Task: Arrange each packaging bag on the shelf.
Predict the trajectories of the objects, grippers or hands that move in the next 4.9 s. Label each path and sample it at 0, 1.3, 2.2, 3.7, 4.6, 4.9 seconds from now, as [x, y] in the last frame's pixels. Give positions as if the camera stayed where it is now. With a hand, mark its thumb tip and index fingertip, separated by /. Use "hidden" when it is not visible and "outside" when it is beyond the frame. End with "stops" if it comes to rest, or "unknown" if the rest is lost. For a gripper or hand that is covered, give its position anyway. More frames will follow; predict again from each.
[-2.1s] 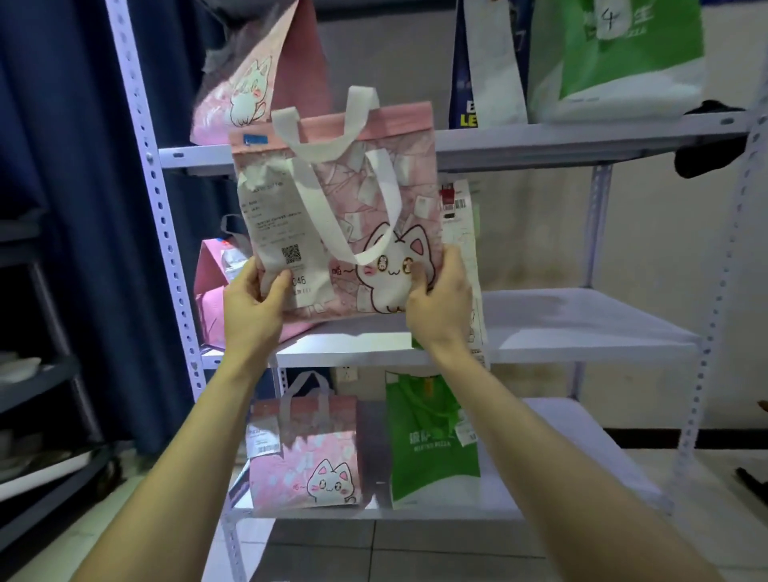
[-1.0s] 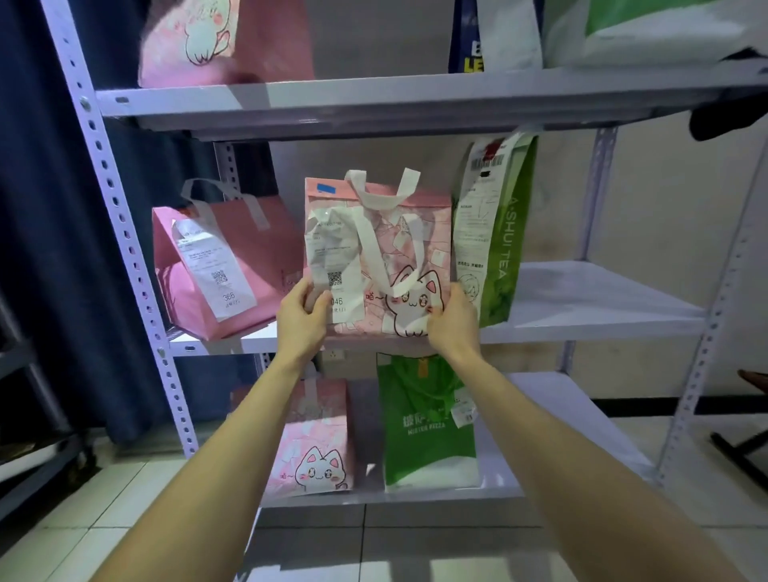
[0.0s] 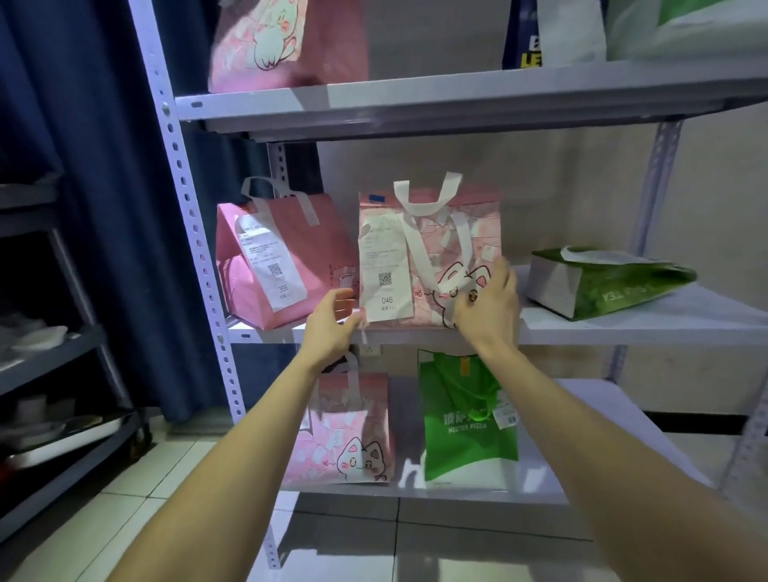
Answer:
pink patterned cat bag with long receipt: [430, 258] [343, 255] stops
plain pink bag with receipt: [286, 259] [307, 257] [245, 292] [755, 232] [743, 270] [650, 262]
narrow green tea bag with long receipt: [606, 283] [606, 283] [606, 283] [606, 283] [594, 289] [542, 294]
left hand: [358, 311]/[352, 293] [277, 277]/[276, 282] [154, 322]/[172, 309] [591, 276]/[569, 245] [584, 282]/[574, 284] [539, 282]/[526, 289]
right hand: [467, 294]/[501, 260] [372, 319]/[373, 294] [318, 292]/[326, 284] outside outside [749, 283]/[733, 271]

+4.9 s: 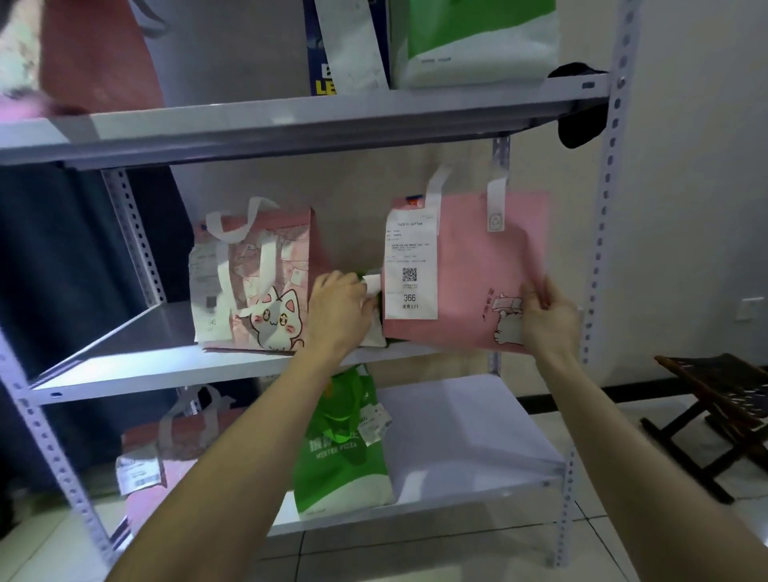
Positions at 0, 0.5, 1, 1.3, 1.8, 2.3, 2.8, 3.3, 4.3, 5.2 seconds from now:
pink patterned cat bag with long receipt: [256, 282] [256, 282] [256, 282] [256, 282] [256, 282] [256, 282] [256, 282] [256, 282] [256, 282] [177, 290]
plain pink bag with receipt: [466, 271] [370, 275] [452, 261] stops
narrow green tea bag with long receipt: [370, 312] [280, 307] [279, 314] [279, 314] [276, 317] [288, 319] [310, 261] [309, 261] [312, 260] [319, 259]
left hand: [369, 300]/[357, 308] [296, 307]/[284, 278] [397, 321]/[400, 287] [352, 311]/[350, 289] [224, 325]/[231, 299] [254, 311]/[251, 303] [290, 329]/[283, 305] [289, 325]/[281, 309] [290, 336]/[281, 303] [123, 358]/[89, 327]
right hand: [530, 286]/[521, 275] [434, 301]/[424, 273] [516, 295]/[506, 276] [486, 277]/[497, 260] [298, 276]/[322, 298] [295, 307]/[305, 306] [336, 331]/[341, 291] [333, 297]/[331, 311] [320, 325]/[334, 310] [201, 339]/[253, 314]

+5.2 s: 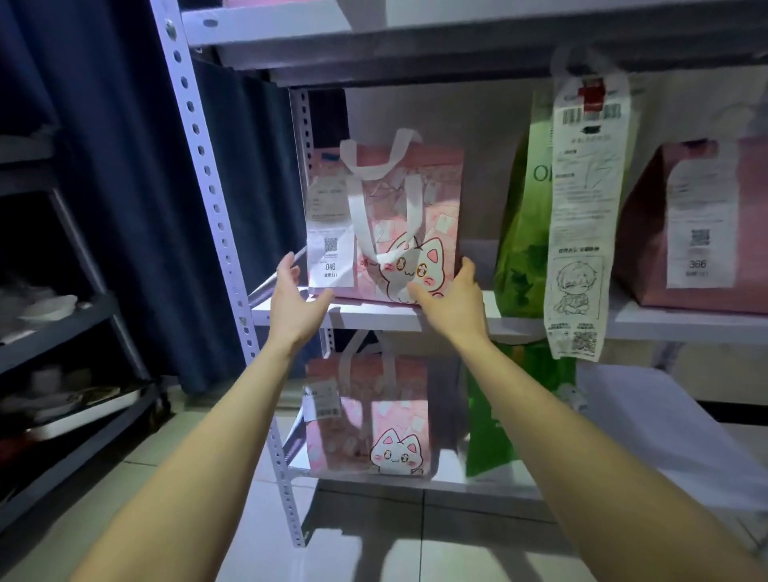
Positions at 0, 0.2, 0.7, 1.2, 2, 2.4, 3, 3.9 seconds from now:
pink patterned cat bag with long receipt: [384, 226] [380, 224] [347, 228] [342, 209] stops
left hand: [329, 290]/[296, 253] [337, 301]/[308, 254] [306, 313]/[269, 258] [286, 269]/[268, 222] [319, 125]/[320, 91] [287, 62]/[295, 57] outside outside
right hand: [413, 283]/[460, 263] [405, 287]/[444, 270] [377, 297]/[414, 278] [389, 238]/[439, 204] [391, 10]/[408, 2] outside/[396, 9] outside outside

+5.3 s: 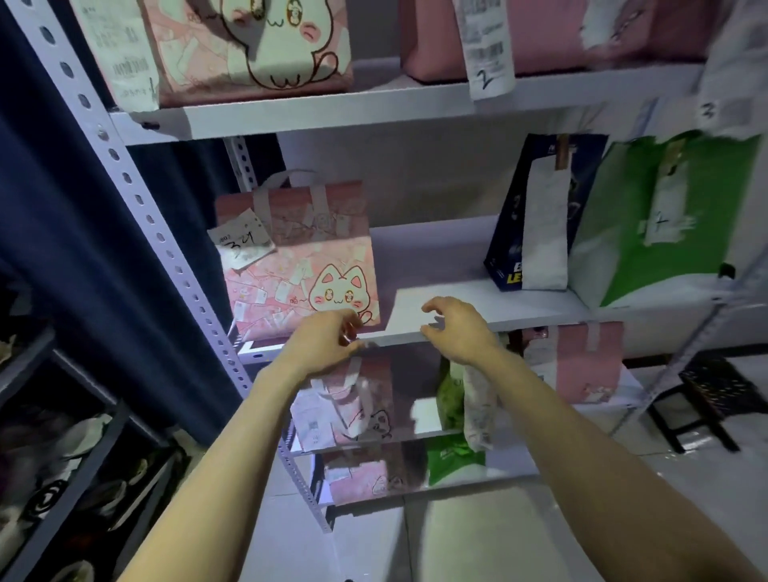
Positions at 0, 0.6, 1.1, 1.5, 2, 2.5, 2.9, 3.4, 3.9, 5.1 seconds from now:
pink patterned cat bag with handwritten tag: [298, 260] [298, 260] [298, 260] [298, 260] [298, 260] [298, 260] [298, 260] [301, 268] [297, 285] [647, 408]
dark blue bag with white receipt: [542, 214] [542, 214] [541, 214] [529, 218] [463, 240] [436, 249] [446, 246] stops
left hand: [366, 341]/[359, 326] [506, 315]/[498, 305] [515, 257]/[494, 251] [501, 247]/[499, 256] [437, 274]/[438, 290] [410, 285]/[402, 291] [362, 294]/[363, 291] [275, 299]/[239, 269] [268, 290]/[250, 275] [523, 398]/[515, 358]
right hand: [424, 326]/[425, 308] [572, 328]/[562, 313] [581, 322]/[571, 307] [579, 323]/[568, 307] [486, 306]/[485, 287] [468, 306]/[471, 287] [446, 279]/[446, 279] [350, 300]/[363, 294] [317, 337]/[326, 331] [744, 500]/[736, 473]

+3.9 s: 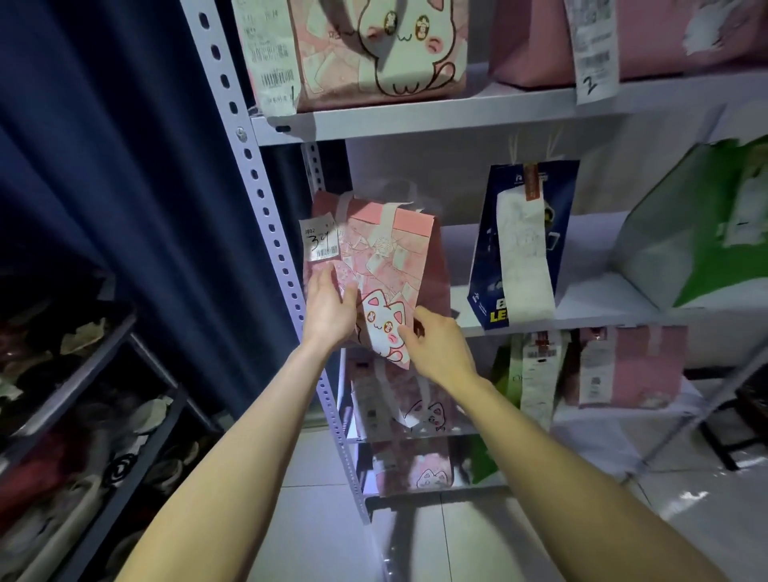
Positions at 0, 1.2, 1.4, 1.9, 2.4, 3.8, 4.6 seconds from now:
pink patterned cat bag with handwritten tag: [378, 276] [742, 398] [745, 332] [673, 269] [616, 279] [489, 274] [607, 307]
dark blue bag with white receipt: [523, 244] [523, 244] [523, 244] [499, 242] [480, 244] [360, 256] [378, 250]
left hand: [349, 281]/[330, 267] [610, 385]/[600, 348] [592, 328]/[583, 308] [487, 270]/[455, 258] [453, 273]/[450, 280] [362, 299]/[350, 283] [547, 334]/[547, 352]
right hand: [400, 324]/[405, 319] outside outside [766, 326]/[752, 318] [699, 326]/[690, 327] [560, 313]/[554, 312] [686, 339]/[676, 341]

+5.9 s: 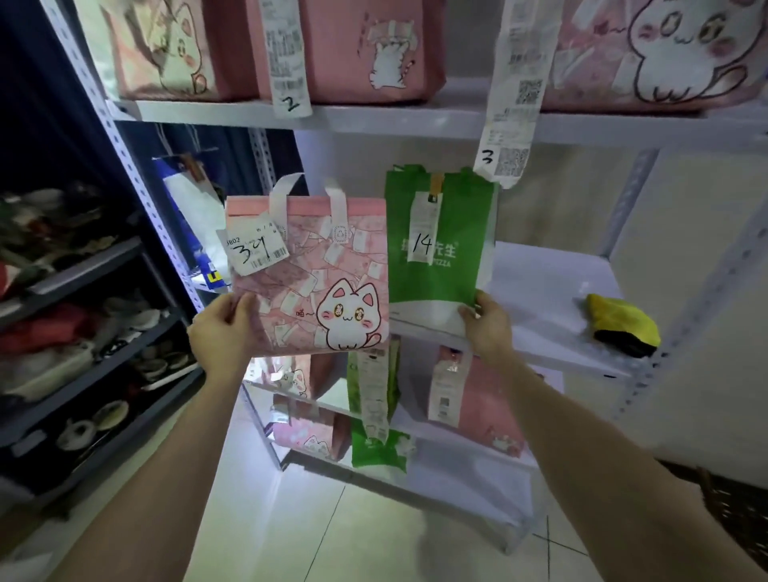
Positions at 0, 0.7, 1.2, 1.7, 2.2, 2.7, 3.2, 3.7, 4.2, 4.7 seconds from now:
pink patterned cat bag with handwritten tag: [310, 275] [211, 278] [260, 313] [437, 343] [496, 263] [498, 275] [496, 271] [509, 267] stops
green and white pizza bag numbered 14: [440, 250] [327, 229] stops
left hand: [247, 295]/[247, 307] [138, 295]/[145, 303] [184, 329]/[192, 333] [354, 353]/[355, 363] [412, 292]/[428, 273] [429, 300]/[441, 280] [433, 306]/[435, 284] [356, 325]/[361, 302] [225, 292]/[228, 276] [215, 287]/[215, 262]
right hand: [465, 307]/[467, 294] [362, 285]/[369, 270] [368, 328]/[362, 335] [488, 408]/[485, 431] [555, 306]/[544, 305] [529, 322]/[532, 314] [529, 338]/[546, 327] [468, 315]/[472, 305] [282, 309]/[285, 298] [243, 270]/[256, 253]

